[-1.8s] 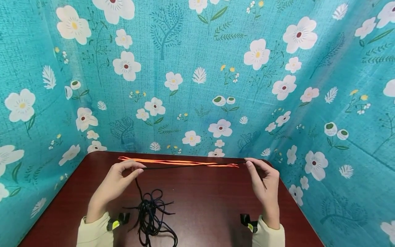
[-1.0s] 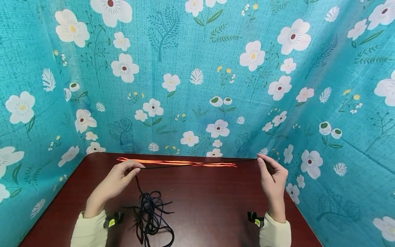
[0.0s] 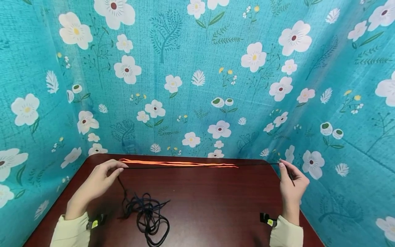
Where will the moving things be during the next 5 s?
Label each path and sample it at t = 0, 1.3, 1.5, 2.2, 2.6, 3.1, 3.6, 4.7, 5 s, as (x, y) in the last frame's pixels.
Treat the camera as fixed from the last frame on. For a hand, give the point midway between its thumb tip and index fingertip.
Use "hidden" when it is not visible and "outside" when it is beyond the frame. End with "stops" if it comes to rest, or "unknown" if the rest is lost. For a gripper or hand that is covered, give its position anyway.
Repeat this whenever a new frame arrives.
black shoelace: (173, 167) (182, 164) (183, 164) (187, 168) (188, 170) (188, 165) (188, 167) (186, 162) (185, 162)
left hand: (128, 169) (104, 161) (103, 163) (88, 162) (86, 161) (85, 159) (82, 158) (84, 150) (86, 153)
right hand: (287, 162) (302, 165) (307, 164) (310, 168) (304, 167) (302, 166) (303, 168) (289, 164) (287, 166)

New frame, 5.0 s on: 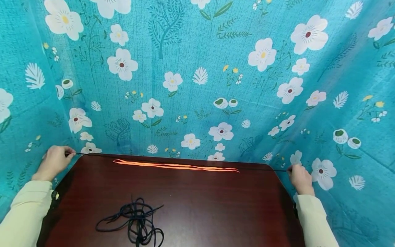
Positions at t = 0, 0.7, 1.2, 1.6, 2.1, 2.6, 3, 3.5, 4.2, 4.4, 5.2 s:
black shoelace: (184, 166) (183, 169) (183, 170) (183, 173) (182, 172) (182, 175) stops
left hand: (76, 154) (81, 160) (81, 166) (83, 165) (86, 168) unknown
right hand: (292, 173) (290, 176) (286, 176) (284, 178) (282, 179) (280, 183) (267, 175) (223, 177) (148, 208) (146, 211) (154, 193)

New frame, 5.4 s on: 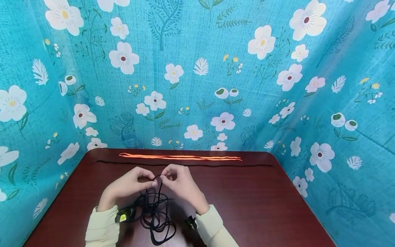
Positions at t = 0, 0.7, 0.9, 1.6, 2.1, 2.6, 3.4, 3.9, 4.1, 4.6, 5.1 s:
black shoelace: (156, 213) (162, 217) (168, 214) (187, 191) (200, 184) (197, 169) (170, 170) (169, 166) (169, 167) (165, 167) (163, 167)
navy blue shoelace: (148, 202) (154, 207) (159, 209) (188, 206) (191, 203) (201, 200) (214, 196) (220, 195) (224, 196) (230, 198) (231, 193)
left hand: (160, 183) (158, 168) (148, 159) (118, 147) (104, 145) (69, 148) (33, 158) (53, 149) (48, 148) (31, 143) (36, 141)
right hand: (165, 178) (168, 188) (172, 189) (191, 180) (209, 179) (224, 174) (240, 173) (248, 174) (253, 180) (258, 186) (254, 176)

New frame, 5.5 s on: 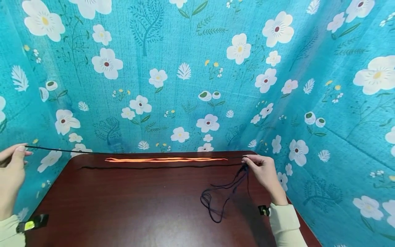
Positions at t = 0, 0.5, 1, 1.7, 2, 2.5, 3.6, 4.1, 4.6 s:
black shoelace: (148, 157) (143, 160) (143, 170) (143, 159) (143, 158) (143, 166) (141, 156) (139, 161) (47, 204)
navy blue shoelace: (226, 190) (235, 195) (238, 197) (239, 196) (238, 195) (236, 191) (247, 197) (256, 203) (254, 205)
right hand: (247, 160) (259, 170) (250, 174) (262, 173) (263, 173) (251, 168) (272, 165) (287, 171) (264, 178)

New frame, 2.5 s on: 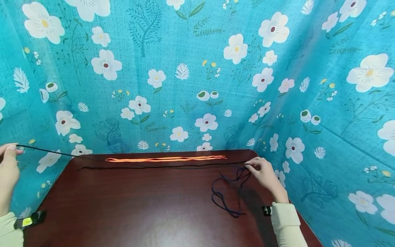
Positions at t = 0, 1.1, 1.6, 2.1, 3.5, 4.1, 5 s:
black shoelace: (143, 165) (141, 155) (139, 160) (49, 203) (137, 203) (131, 211) (164, 160)
navy blue shoelace: (233, 187) (244, 191) (253, 198) stops
left hand: (16, 145) (8, 145) unknown
right hand: (249, 166) (269, 163) (284, 168) (262, 175) (148, 218) (130, 226) (219, 172)

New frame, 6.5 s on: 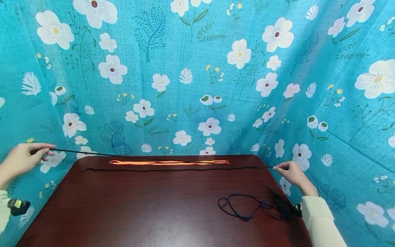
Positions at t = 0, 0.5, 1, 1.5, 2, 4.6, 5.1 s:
black shoelace: (164, 161) (167, 168) (171, 164) (174, 166) (173, 170) stops
left hand: (53, 147) (55, 152) (56, 153) (64, 157) (67, 166) unknown
right hand: (279, 169) (282, 171) (286, 172) (286, 171) (279, 173) (269, 174) (265, 177)

